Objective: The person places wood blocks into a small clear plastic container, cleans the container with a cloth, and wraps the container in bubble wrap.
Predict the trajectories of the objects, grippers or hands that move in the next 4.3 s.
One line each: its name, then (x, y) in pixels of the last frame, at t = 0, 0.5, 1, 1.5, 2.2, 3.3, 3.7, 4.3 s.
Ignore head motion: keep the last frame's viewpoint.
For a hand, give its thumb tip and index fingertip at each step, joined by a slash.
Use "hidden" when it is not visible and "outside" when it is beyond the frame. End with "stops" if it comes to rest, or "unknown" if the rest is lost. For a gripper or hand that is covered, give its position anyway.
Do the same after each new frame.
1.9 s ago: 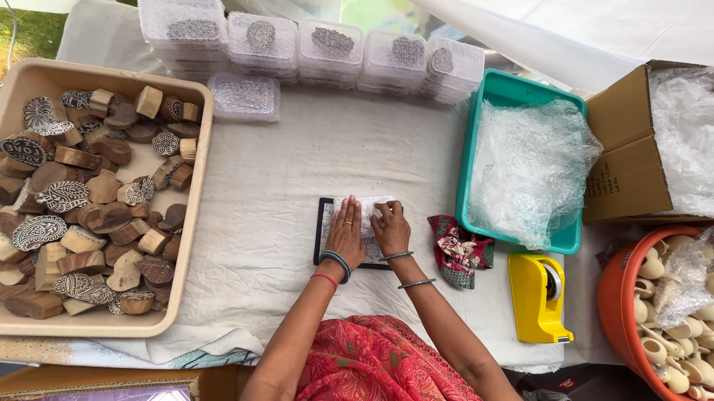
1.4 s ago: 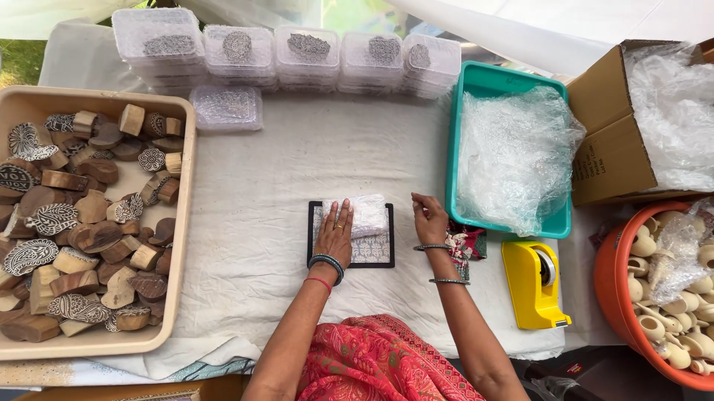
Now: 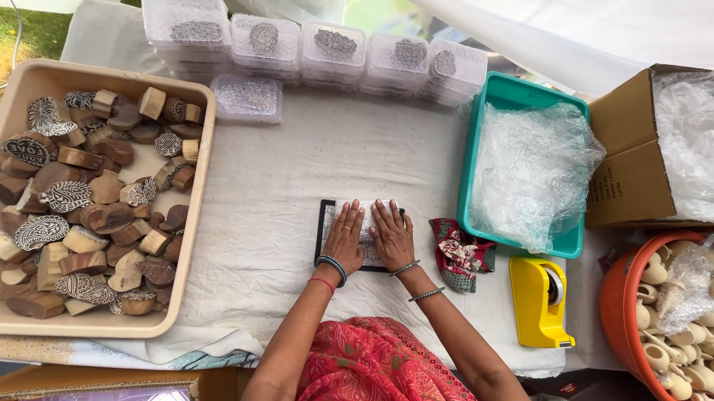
left hand: (356, 243)/(361, 205) (364, 238)/(369, 206) (365, 237)/(360, 209) (357, 248)/(360, 220) (367, 258)/(358, 217) (368, 251)/(358, 211) (367, 250)/(358, 211) (364, 240)/(360, 206)
right hand: (372, 226)/(374, 204) (365, 228)/(367, 205) (371, 221)/(366, 205) (365, 225)/(361, 208) (395, 215)/(393, 202) (373, 233)/(363, 212) (370, 225)/(361, 209) (358, 224)/(368, 207)

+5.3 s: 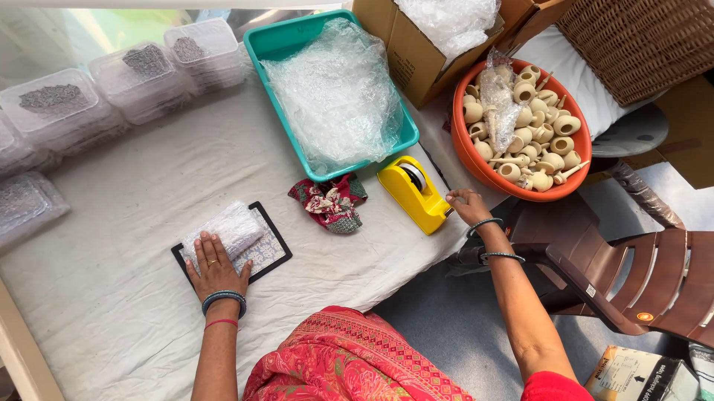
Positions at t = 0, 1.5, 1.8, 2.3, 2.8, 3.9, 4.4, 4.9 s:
bubble-wrapped plastic container: (224, 235) (215, 246) (214, 245) (215, 244) (215, 243) (213, 234) stops
strip of clear tape: (448, 208) (297, 220) (203, 234) (206, 232) (205, 232) hidden hidden hidden
left hand: (250, 261)/(212, 234) (240, 272)/(200, 244) (242, 271)/(202, 242) (243, 268)/(200, 241) (244, 268)/(203, 241) (223, 262)/(212, 239) stops
right hand: (448, 199)/(450, 198) (308, 218)/(313, 218) (203, 232)/(214, 229) (207, 234)/(216, 228) (206, 237)/(217, 219) (437, 198)/(438, 200) (445, 201)/(448, 209) (444, 217)/(445, 221)

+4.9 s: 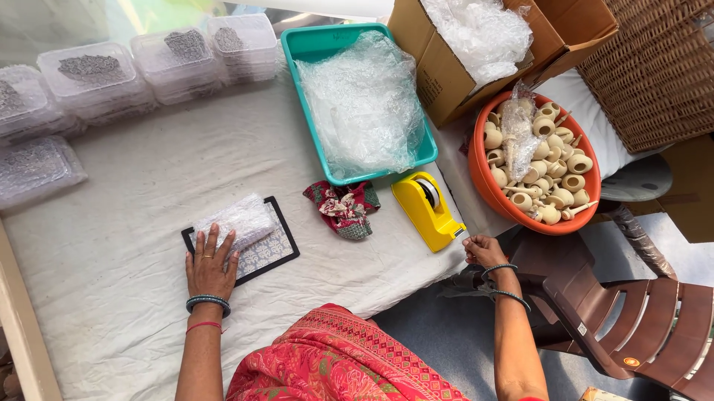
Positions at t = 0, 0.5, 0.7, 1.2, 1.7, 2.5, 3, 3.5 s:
bubble-wrapped plastic container: (235, 226) (237, 233) (237, 233) (238, 232) (241, 230) (237, 233) (237, 233) (250, 230)
strip of clear tape: (463, 236) (408, 217) (287, 227) (235, 223) (237, 219) hidden hidden hidden
left hand: (238, 252)/(234, 231) (241, 259)/(234, 236) (242, 259)/(235, 235) (245, 258)/(238, 234) (248, 266)/(237, 235) (250, 266)/(240, 236) (250, 267)/(240, 235) (206, 234)/(208, 231)
right hand: (463, 240)/(464, 245) (414, 220)/(415, 223) (288, 228)/(293, 230) (238, 229)/(244, 224) (240, 229)/(247, 217) (245, 238)/(224, 235) (267, 233)/(241, 228) (267, 225)/(274, 209)

